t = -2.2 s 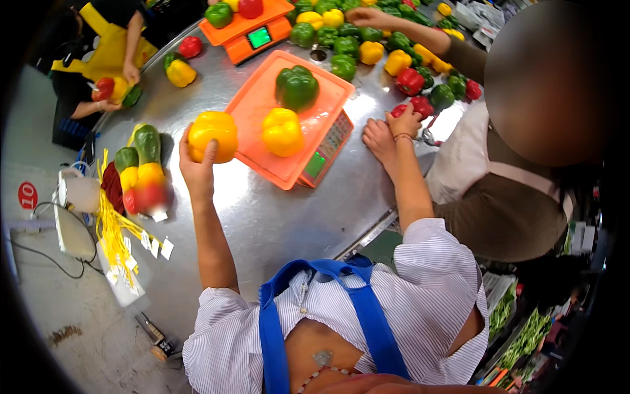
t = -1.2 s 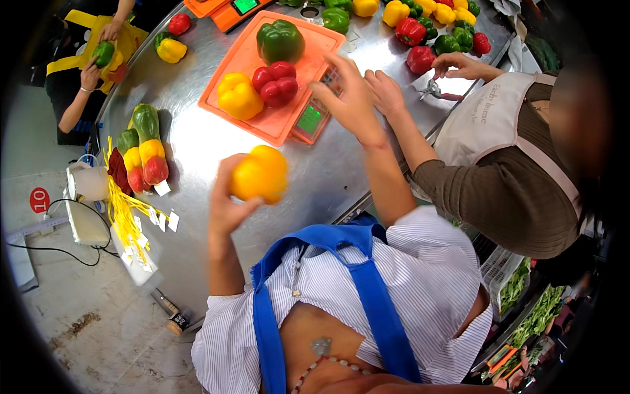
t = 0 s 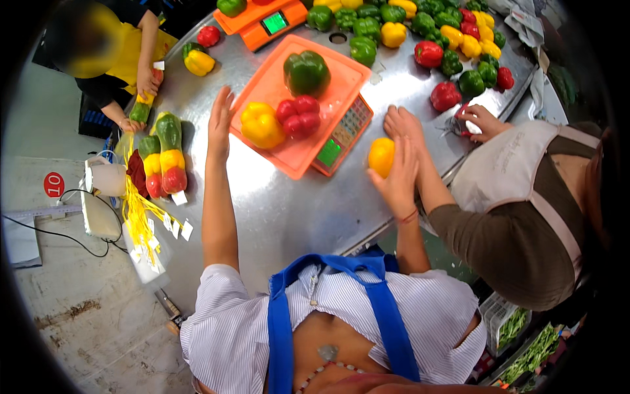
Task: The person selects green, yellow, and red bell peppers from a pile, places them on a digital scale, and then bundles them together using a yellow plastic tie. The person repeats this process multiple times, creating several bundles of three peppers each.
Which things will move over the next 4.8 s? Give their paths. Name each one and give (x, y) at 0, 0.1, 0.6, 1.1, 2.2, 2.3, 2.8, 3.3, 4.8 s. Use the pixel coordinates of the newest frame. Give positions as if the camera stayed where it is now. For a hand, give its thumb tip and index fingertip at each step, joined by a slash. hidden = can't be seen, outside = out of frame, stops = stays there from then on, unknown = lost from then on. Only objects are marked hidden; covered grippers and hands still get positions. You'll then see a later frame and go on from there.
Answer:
large yellow bell pepper: (383, 158) (441, 83) stops
red bell pepper: (298, 116) (298, 116) (297, 113) (220, 194) (242, 235) (242, 233) (237, 243) stops
small yellow bell pepper: (262, 125) (262, 125) (241, 114) (183, 227) (227, 212) stops
green bell pepper: (306, 74) (306, 74) (306, 71) (207, 151) (219, 179) stops
yellow mesh bag with white label: hidden hidden hidden hidden hidden hidden (160, 212) (179, 316) (239, 262)
left hand: (225, 106)/(225, 89) (239, 80)/(244, 61) (305, 89)/(309, 55) (217, 166)/(201, 136) (224, 189)/(215, 180) (224, 189)/(214, 181) (178, 216)/(172, 215) (153, 316)/(152, 313) (238, 265)/(239, 261)
right hand: (367, 172)/(394, 138) (328, 163)/(360, 117) (290, 134)/(313, 91) (232, 211)/(220, 170) (245, 246)/(251, 220) (248, 243)/(254, 217) (253, 251)/(256, 225) (192, 311)/(183, 304) (248, 261)/(246, 257)

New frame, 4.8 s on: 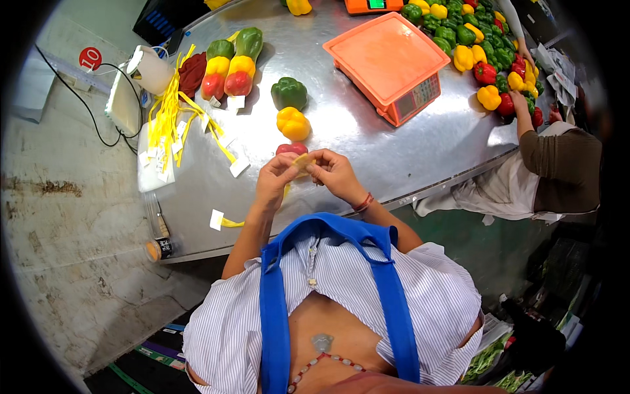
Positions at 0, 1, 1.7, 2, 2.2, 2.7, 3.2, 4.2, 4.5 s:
yellow mesh bag with white label: (298, 165) (315, 167) (283, 162) (320, 153) (294, 153) (312, 155) (315, 163) (289, 168) (299, 170)
left hand: (298, 166)/(298, 164) (290, 177)/(303, 180) (249, 133)/(263, 134) (296, 166)/(317, 174) (261, 141)/(272, 145) (289, 155)/(304, 157) (296, 165)/(315, 167) (255, 152)/(270, 145) (270, 159)/(288, 164)
right hand: (309, 167)/(307, 164) (328, 123)/(314, 133) (313, 161)/(297, 167) (330, 107)/(321, 114) (322, 135)/(314, 149) (324, 122)/(312, 126) (322, 126)/(319, 131) (303, 156)/(290, 157) (317, 149)/(306, 147)

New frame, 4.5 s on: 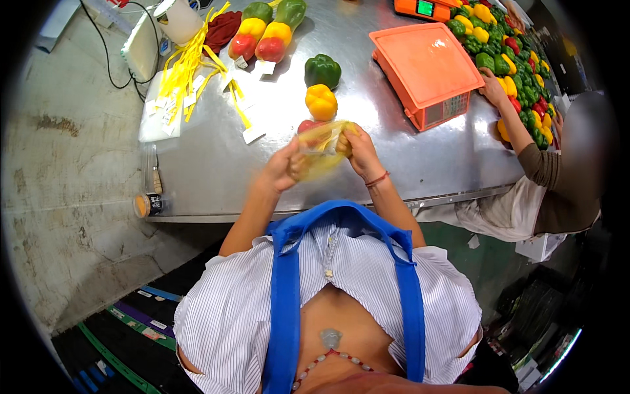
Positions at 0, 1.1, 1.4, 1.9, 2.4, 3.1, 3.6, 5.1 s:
red bell pepper: (312, 132) (315, 140) (317, 143) (323, 104) (325, 116) (326, 47) (317, 44) (323, 35)
small yellow bell pepper: (321, 101) (321, 101) (321, 101) (322, 103) (323, 103) (323, 69) (316, 67) (320, 64)
green bell pepper: (322, 71) (322, 71) (322, 71) (322, 71) (322, 71) (323, 85) stops
yellow mesh bag with white label: (321, 150) (314, 145) (316, 148) (322, 111) (325, 118) (324, 63) (316, 66) (321, 64)
left hand: (294, 132)/(312, 141) (299, 131)/(302, 130) (301, 129)/(304, 129) (302, 96)/(304, 96) (310, 102)/(313, 103) (305, 56)/(308, 59) (298, 63)/(302, 63) (299, 74)/(300, 86)
right hand: (343, 133)/(331, 128) (337, 135)/(333, 140) (334, 135)/(330, 135) (345, 95)/(339, 100) (338, 105)/(334, 112) (340, 58)/(334, 65) (338, 57)/(335, 68) (339, 73)/(335, 85)

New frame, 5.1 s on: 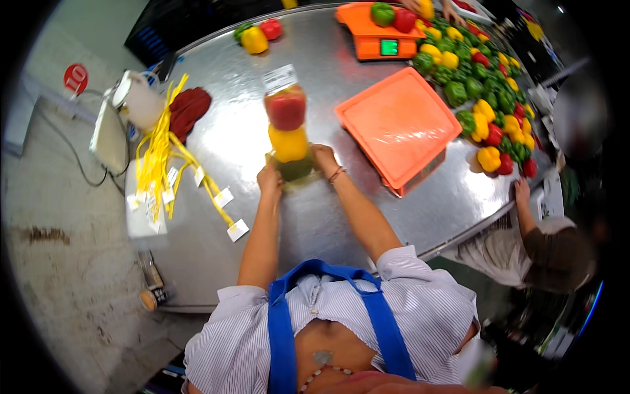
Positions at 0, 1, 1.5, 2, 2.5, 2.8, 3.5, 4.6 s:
red bell pepper: (286, 108) (307, 167) (296, 191) (278, 306) (304, 300) (275, 328) (253, 288) (259, 243)
small yellow bell pepper: (288, 142) (274, 147) (260, 196) (253, 288) (286, 302) (268, 328) (239, 292) (286, 223)
green bell pepper: (293, 167) (271, 112) (236, 123) (236, 190) (268, 253) (270, 277) (222, 251) (318, 200)
yellow mesh bag with white label: (289, 139) (284, 152) (254, 176) (247, 259) (276, 281) (267, 302) (220, 268) (297, 216)
left hand: (269, 156)/(272, 169) (244, 118)/(255, 108) (169, 139)/(189, 88) (152, 180)/(177, 154) (225, 214)/(219, 210) (240, 252)/(233, 238) (181, 251)/(214, 196) (284, 245)/(272, 209)
right hand: (309, 144)/(308, 157) (300, 103)/(288, 104) (286, 129)/(268, 101) (301, 229)/(261, 220) (306, 259)/(304, 254) (260, 246)/(247, 221) (138, 255)/(159, 258) (364, 167)/(362, 174)

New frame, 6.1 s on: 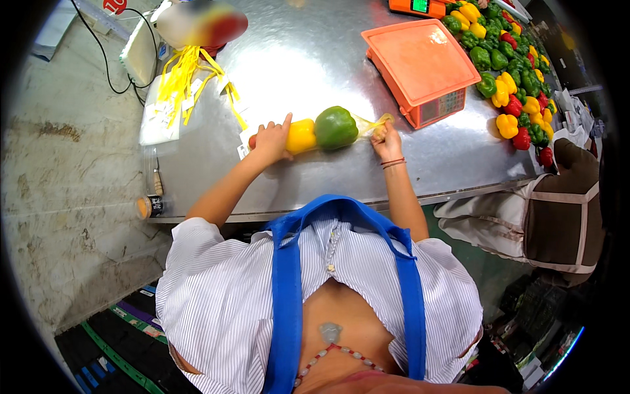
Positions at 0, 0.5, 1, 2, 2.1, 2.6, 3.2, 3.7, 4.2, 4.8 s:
red bell pepper: (262, 144) (264, 141) (269, 146) (266, 140) (267, 140) (271, 140) (275, 138) (277, 130) (276, 107) (282, 102)
green bell pepper: (336, 128) (336, 128) (333, 125) (344, 136) (344, 136) (342, 136) (341, 129) (339, 142) (320, 155) (318, 156)
left hand: (290, 160)/(289, 114) (292, 153)/(293, 117) (363, 143)/(364, 116) (349, 153)/(357, 114) (350, 154)/(358, 115) (297, 157)/(303, 116) (371, 156)/(373, 126) (360, 170)/(373, 146) (327, 186)/(326, 186) (334, 168)/(342, 169)
right hand: (388, 119)/(383, 121) (385, 121)/(384, 125) (395, 120)/(393, 128) (360, 132)/(361, 128) (361, 133)/(363, 136) (366, 132)/(368, 136) (373, 135)/(373, 138) (371, 162)/(374, 166) (334, 174)/(335, 178) (339, 194)/(342, 198)

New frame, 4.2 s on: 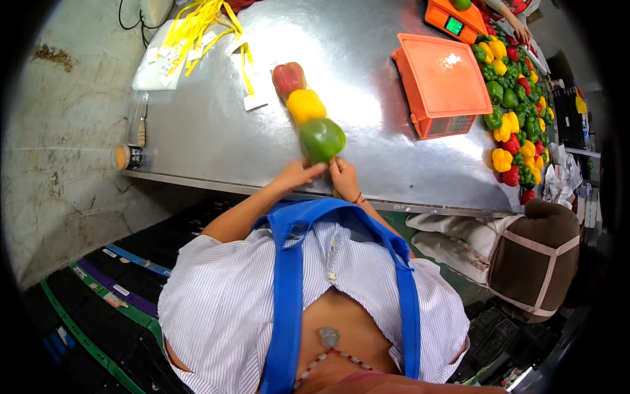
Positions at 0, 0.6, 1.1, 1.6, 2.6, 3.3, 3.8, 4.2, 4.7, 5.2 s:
red bell pepper: (289, 80) (298, 77) (320, 71) (320, 70) (319, 99) (302, 107) (347, 96) (307, 102) (326, 32) (278, 160)
small yellow bell pepper: (306, 107) (310, 105) (324, 102) (329, 99) (334, 91) (312, 87) (347, 80) (318, 73) (316, 19) (274, 122)
green bell pepper: (322, 140) (321, 140) (330, 138) (342, 132) (355, 61) (329, 42) (354, 40) (344, 17) outside (271, 46)
yellow mesh bag with white label: (308, 112) (313, 114) (326, 110) (332, 106) (342, 78) (321, 63) (352, 57) (331, 45) (306, 0) (273, 87)
left hand: (323, 172)/(319, 172) (334, 156)/(341, 159) (342, 163)/(342, 163) (355, 174)/(352, 175) (341, 34)/(352, 9) (344, 43)/(372, 45) (335, 53)/(369, 10) outside/(409, 13) (215, 106)/(218, 61) outside/(322, 1)
right hand: (332, 162)/(331, 166) (334, 182)/(335, 187) (327, 167)/(342, 168) (347, 154)/(350, 163) (365, 53)/(380, 56) (355, 7)/(374, 5) (372, 1)/outside outside outside outside

